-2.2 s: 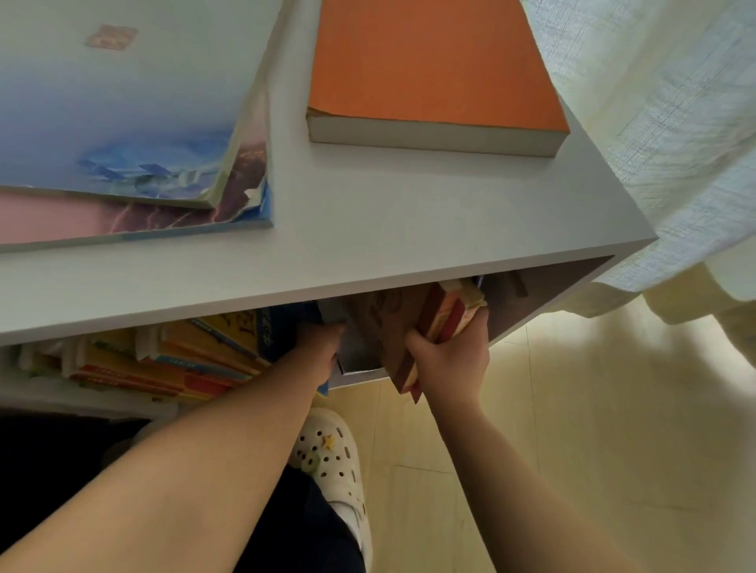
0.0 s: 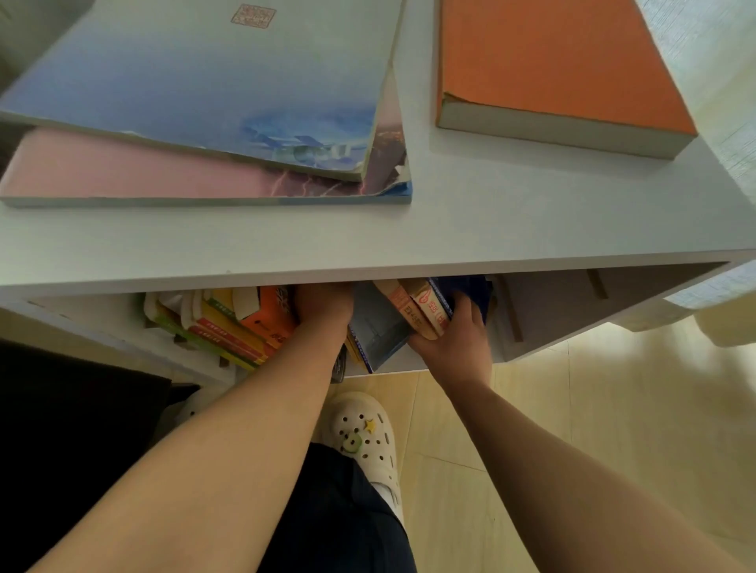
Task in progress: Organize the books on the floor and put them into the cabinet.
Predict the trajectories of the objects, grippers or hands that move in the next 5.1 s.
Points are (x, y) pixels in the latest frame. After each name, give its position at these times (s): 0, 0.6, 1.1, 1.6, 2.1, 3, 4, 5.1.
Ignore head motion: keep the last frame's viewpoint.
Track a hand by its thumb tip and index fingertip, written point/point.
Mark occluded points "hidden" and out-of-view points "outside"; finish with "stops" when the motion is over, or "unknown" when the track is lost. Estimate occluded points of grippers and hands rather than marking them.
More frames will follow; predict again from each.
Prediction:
bunch of thick books, navy and brown covers: (431, 305) (411, 309) (415, 342) stops
bunch of thin books, blue and yellow spines: hidden (347, 345) (354, 365) (355, 381) (350, 373) (347, 368) (332, 354) (350, 355)
right hand: (406, 332)/(442, 294) (403, 338)/(431, 296) (279, 313)/(282, 270) (313, 352)/(296, 299) (331, 340)/(329, 288) (351, 319)/(367, 292) (347, 364)/(341, 356) (387, 354)/(375, 362)

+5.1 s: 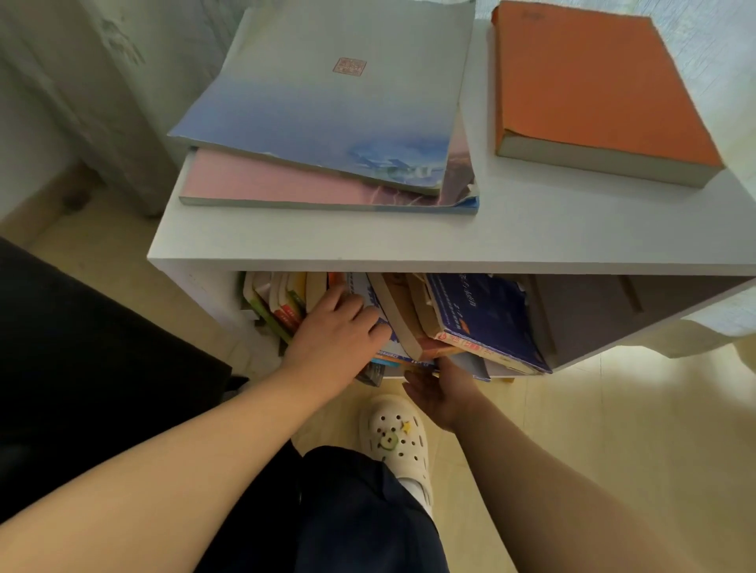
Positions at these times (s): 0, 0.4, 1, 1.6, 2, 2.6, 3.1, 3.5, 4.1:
blue and white physics textbook: (340, 89) (340, 89) (343, 90) (355, 105) (344, 122) (339, 81) outside (456, 164) (437, 174)
pink physics textbook: (301, 187) (301, 187) (301, 187) (301, 187) (301, 187) (301, 187) (301, 187) (283, 63) (312, 20)
bunch of thin books, blue and yellow spines: (396, 352) (395, 355) (367, 318) stops
left hand: (340, 351)/(363, 323) (372, 354)/(385, 319) (304, 146)/(317, 115) (330, 161)/(285, 91) (285, 183)/(254, 171) (200, 76)/(232, 101) unknown
right hand: (427, 355)/(417, 361) (447, 355)/(440, 362) (450, 180)/(437, 167) (401, 159)/(437, 115) (420, 145)/(448, 103) (489, 95)/(476, 63) outside (544, 168)/(541, 178) (536, 155)/(543, 175)

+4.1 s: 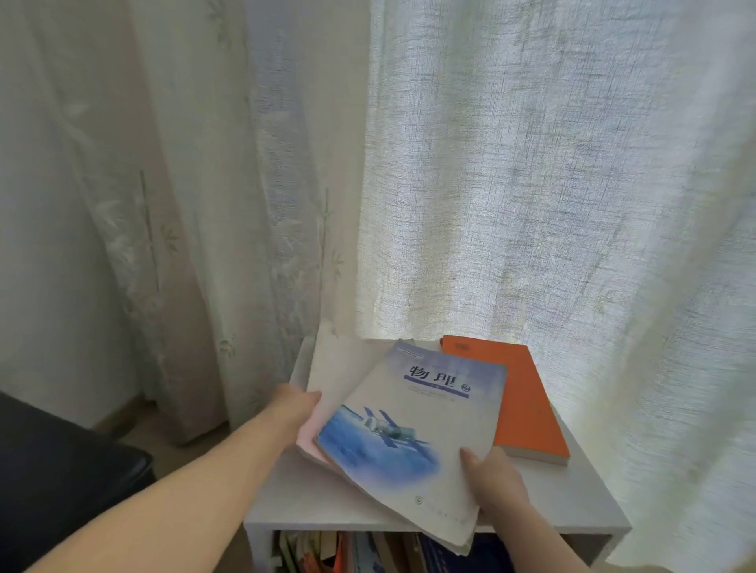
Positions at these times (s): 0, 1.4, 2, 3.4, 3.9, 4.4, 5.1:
blue and white physics textbook: (416, 435) (472, 397) hidden hidden hidden hidden hidden
pink physics textbook: (345, 378) (395, 424) (395, 450) (398, 483) outside outside outside
left hand: (320, 395)/(313, 405) (352, 428)/(343, 400) (351, 422)/(340, 419) (343, 426)/(334, 398) outside outside outside
right hand: (464, 446)/(475, 452) (486, 423)/(466, 447) (445, 440)/(464, 447) (456, 464)/(465, 431) outside outside outside

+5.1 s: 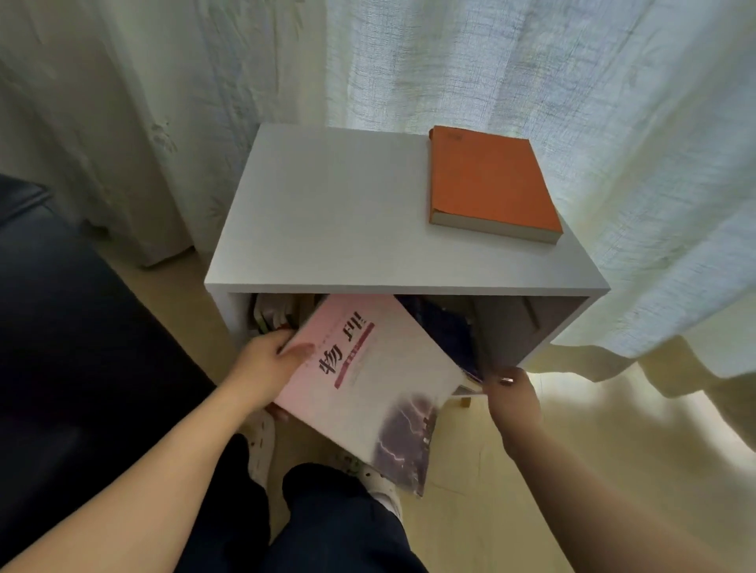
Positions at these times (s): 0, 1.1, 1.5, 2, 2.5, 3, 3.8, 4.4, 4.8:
pink physics textbook: (369, 380) (440, 319) (449, 320) (454, 320) (465, 324) (449, 331) (449, 333) (435, 343) (431, 340)
bunch of thick books, navy and brown covers: (443, 331) (443, 331) (443, 331) (438, 325) (441, 333) (423, 338) (430, 341) (405, 356) (410, 365)
left hand: (314, 341)/(318, 343) (377, 306)/(380, 316) (388, 321)/(396, 327) (401, 322)/(405, 316) (408, 320)/(413, 322) (395, 307)/(392, 319) (409, 303)/(406, 319) (405, 342)/(387, 336) (385, 361)/(370, 321)
right hand: (489, 379)/(494, 369) (452, 318)/(456, 320) (457, 314)/(463, 323) (460, 321)/(465, 318) (469, 329)/(474, 328) (455, 350)/(454, 345) (455, 353)/(453, 341) (432, 370)/(443, 351) (444, 384)/(441, 356)

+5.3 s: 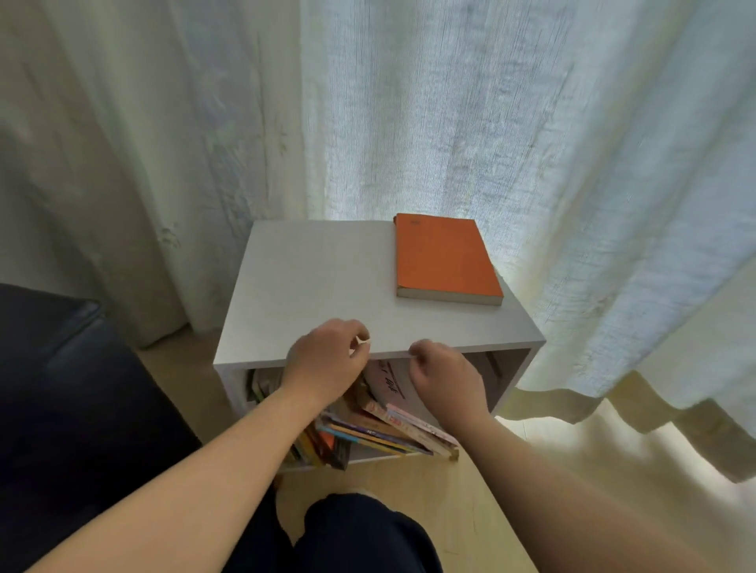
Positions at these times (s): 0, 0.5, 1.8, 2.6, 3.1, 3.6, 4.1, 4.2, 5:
thick orange book: (444, 258) (444, 258) (419, 304) (388, 243) (466, 402) (427, 423) (418, 385) (425, 388) (419, 396)
left hand: (367, 334)/(367, 325) (350, 301)/(338, 277) (344, 345)/(340, 293) (352, 208)/(342, 196) (410, 329)/(419, 368) (384, 394)/(373, 397) (382, 354)/(386, 371) (396, 360)/(398, 374) (362, 354)/(358, 360)
right hand: (412, 352)/(409, 346) (402, 297)/(421, 273) (403, 387)/(402, 356) (444, 253)/(449, 297) (530, 398)/(533, 410) (485, 442)/(499, 452) (465, 435)/(467, 436) (464, 438)/(466, 439) (423, 438)/(438, 397)

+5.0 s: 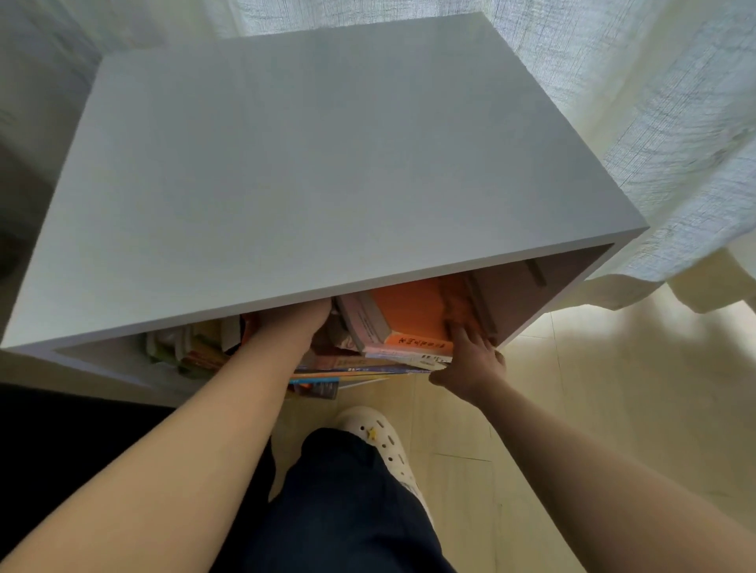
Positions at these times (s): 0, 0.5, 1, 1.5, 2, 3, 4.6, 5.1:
thick orange book: (419, 314) (424, 308) (428, 304) (441, 292) (430, 289) (419, 307) (410, 316) (422, 312)
pink physics textbook: (369, 333) (361, 320) (359, 294) (394, 306) (389, 317) (376, 325) (391, 339) (406, 338)
bunch of thick books, navy and brown covers: (348, 354) (348, 354) (341, 331) (371, 334) (379, 342) (376, 358) (387, 357) (397, 354)
left hand: (329, 275)/(326, 281) (300, 318)/(308, 317) (314, 294)/(316, 303) (326, 314)/(335, 306) (344, 328)/(352, 332) (366, 342)/(369, 340) unknown
right hand: (425, 372)/(445, 315) (379, 350)/(388, 289) (374, 323)/(348, 292) (393, 310)/(370, 282) (376, 317)/(365, 288) (403, 360)/(419, 330) (435, 316)/(435, 326) (433, 301)/(423, 335)

